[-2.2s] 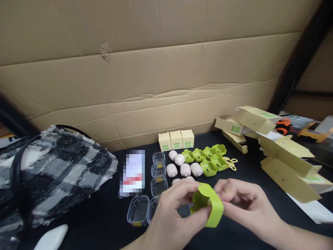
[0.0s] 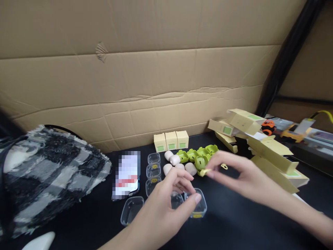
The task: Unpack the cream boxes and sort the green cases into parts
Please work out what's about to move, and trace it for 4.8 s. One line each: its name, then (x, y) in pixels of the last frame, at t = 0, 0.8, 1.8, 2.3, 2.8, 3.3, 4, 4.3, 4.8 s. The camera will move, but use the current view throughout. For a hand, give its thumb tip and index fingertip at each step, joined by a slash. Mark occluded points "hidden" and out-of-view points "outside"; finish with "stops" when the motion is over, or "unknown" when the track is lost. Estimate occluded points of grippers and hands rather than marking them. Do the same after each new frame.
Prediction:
cream box with green label: (182, 140) (180, 140) (176, 180) (178, 170) (175, 177) (170, 157) (179, 166) (171, 179) (185, 131)
green case lid: hidden hidden hidden hidden (199, 153) (214, 195) (213, 196) stops
yellow loop strap: hidden hidden hidden hidden (206, 145) (214, 188) (213, 189) stops
clear plastic case cup: hidden hidden hidden hidden (192, 163) (212, 206) (212, 209) (212, 210) (211, 212)
left hand: (197, 195)/(195, 184) (188, 194)/(194, 179) (176, 182)/(182, 154) (173, 176)/(180, 171) (172, 177)/(177, 168) (171, 158)/(156, 151) (178, 160)/(177, 157) (176, 162)/(158, 155) (163, 150)/(157, 146)
right hand: (208, 172)/(208, 174) (187, 139)/(184, 134) (193, 171)/(187, 161) (194, 182)/(186, 181) (204, 146)/(204, 153) (213, 186)/(211, 187) (216, 201)/(203, 187) outside/(177, 199) (196, 135)/(196, 133)

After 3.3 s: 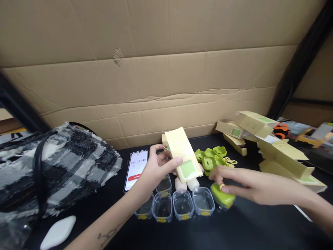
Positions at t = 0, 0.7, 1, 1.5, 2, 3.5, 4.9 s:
cream box with green label: (182, 154) (192, 162) (185, 173) (194, 131) (201, 143) (204, 140) (204, 140)
green case lid: (223, 194) (222, 194) (222, 194) (221, 194) (221, 194) (226, 197) (205, 223)
yellow loop strap: (222, 187) (222, 187) (222, 187) (221, 188) (221, 188) hidden (200, 199)
clear plastic case cup: (221, 204) (221, 205) (221, 206) (221, 207) (221, 207) (226, 207) (221, 193)
left hand: (182, 156)/(166, 148) (188, 157)/(186, 155) (187, 159)/(169, 152) (175, 148)/(168, 144) (188, 162)/(184, 157) (227, 210)/(211, 163) (225, 249)/(198, 212)
right hand: (221, 185)/(220, 186) (225, 198)/(213, 183) outside/(188, 192) (204, 135)/(204, 133) (206, 141)/(205, 136) (222, 190)/(225, 194) outside/(203, 219)

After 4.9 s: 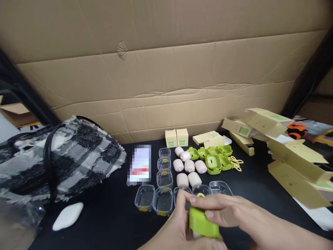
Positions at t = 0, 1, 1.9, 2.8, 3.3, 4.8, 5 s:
green case lid: (203, 222) (229, 172) (201, 170) (205, 181) (218, 186) (193, 150) (193, 150)
yellow loop strap: (201, 197) hidden hidden (213, 180) hidden (235, 154) hidden
pale egg-shaped sponge: (198, 235) (191, 195) hidden (187, 165) stops
left hand: (224, 248)/(198, 209) (206, 215)/(200, 185) (204, 176)/(208, 172) (202, 188)/(212, 185) (195, 183)/(202, 183) (203, 185)/(208, 180) (201, 185)/(207, 174)
right hand: outside/(202, 217) (232, 189)/(238, 164) (217, 186)/(211, 170) (212, 203)/(208, 175) (219, 189)/(206, 182) (234, 149)/(234, 154) (231, 151)/(233, 155)

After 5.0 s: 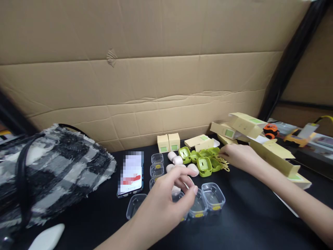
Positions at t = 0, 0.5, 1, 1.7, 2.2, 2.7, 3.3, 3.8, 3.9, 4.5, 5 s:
cream box with green label: (174, 142) (173, 142) (177, 150) (184, 173) (188, 170) (180, 159) (179, 161) (160, 160) (156, 156) (183, 129) (196, 135)
green case lid: hidden hidden hidden hidden hidden (220, 152) (223, 169) (226, 186) (227, 185) (214, 127) (208, 133)
yellow loop strap: hidden hidden hidden hidden hidden hidden hidden (224, 205) (227, 203) (208, 127) (201, 145)
left hand: (194, 188)/(199, 177) (184, 174)/(188, 169) (180, 172)/(174, 144) (180, 180)/(185, 158) (187, 186)/(197, 185) (172, 168)/(176, 155) (178, 158)/(177, 157) (161, 145)/(151, 146) (160, 145)/(145, 144) (168, 156)/(149, 146) (168, 158)/(164, 151)
right hand: (220, 153)/(222, 156) (170, 137)/(169, 133) (183, 156)/(178, 138) (210, 191)/(209, 181) (205, 184)/(196, 179) (222, 143)/(217, 148) (206, 180)/(195, 179) (212, 187)/(209, 194) (211, 186)/(209, 190) (202, 131)/(200, 128) (197, 136)/(198, 131)

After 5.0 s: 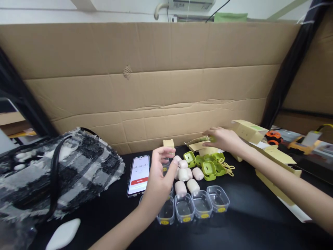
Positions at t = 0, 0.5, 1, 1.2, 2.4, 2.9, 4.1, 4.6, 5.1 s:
green case lid: (212, 138) (202, 177) (204, 182) (205, 182) (214, 169) (213, 208) hidden hidden (234, 163)
yellow loop strap: (206, 148) (198, 168) (205, 178) (207, 176) (215, 159) (215, 195) hidden hidden (234, 163)
clear plastic case cup: hidden (201, 188) (202, 194) (202, 194) (131, 214) (133, 210) stops
pale egg-shaped sponge: hidden hidden hidden hidden (212, 178) (202, 219) hidden hidden (199, 170)
left hand: (177, 159)/(173, 153) (207, 189)/(202, 170) (210, 201)/(207, 174) (210, 202)/(204, 171) (127, 228)/(132, 196) (212, 233)/(214, 211) unknown
right hand: (201, 141)/(202, 137) (205, 183)/(203, 172) (206, 185)/(204, 175) (209, 178)/(209, 180) (216, 160)/(214, 166) (214, 189)/(213, 199) unknown

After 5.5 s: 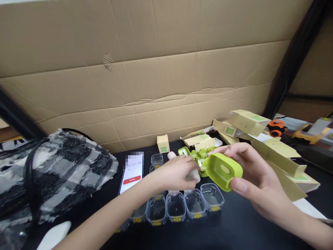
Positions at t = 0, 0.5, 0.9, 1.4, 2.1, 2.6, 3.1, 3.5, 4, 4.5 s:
green case lid: (224, 172) (215, 173) (190, 198) (183, 203) (185, 213) (198, 193) (195, 154) (192, 156) stops
yellow loop strap: (225, 169) (214, 182) (206, 191) (198, 201) (192, 205) (187, 209) (184, 204) (188, 202) (223, 158) hidden
right hand: (228, 179)/(226, 160) (214, 184)/(220, 165) (199, 213)/(195, 196) (198, 209)/(196, 203) (198, 235)/(185, 208) (206, 203)/(206, 199) (195, 151)/(196, 152) (190, 216)/(188, 203) (225, 152)/(225, 157) (176, 143)/(174, 140)

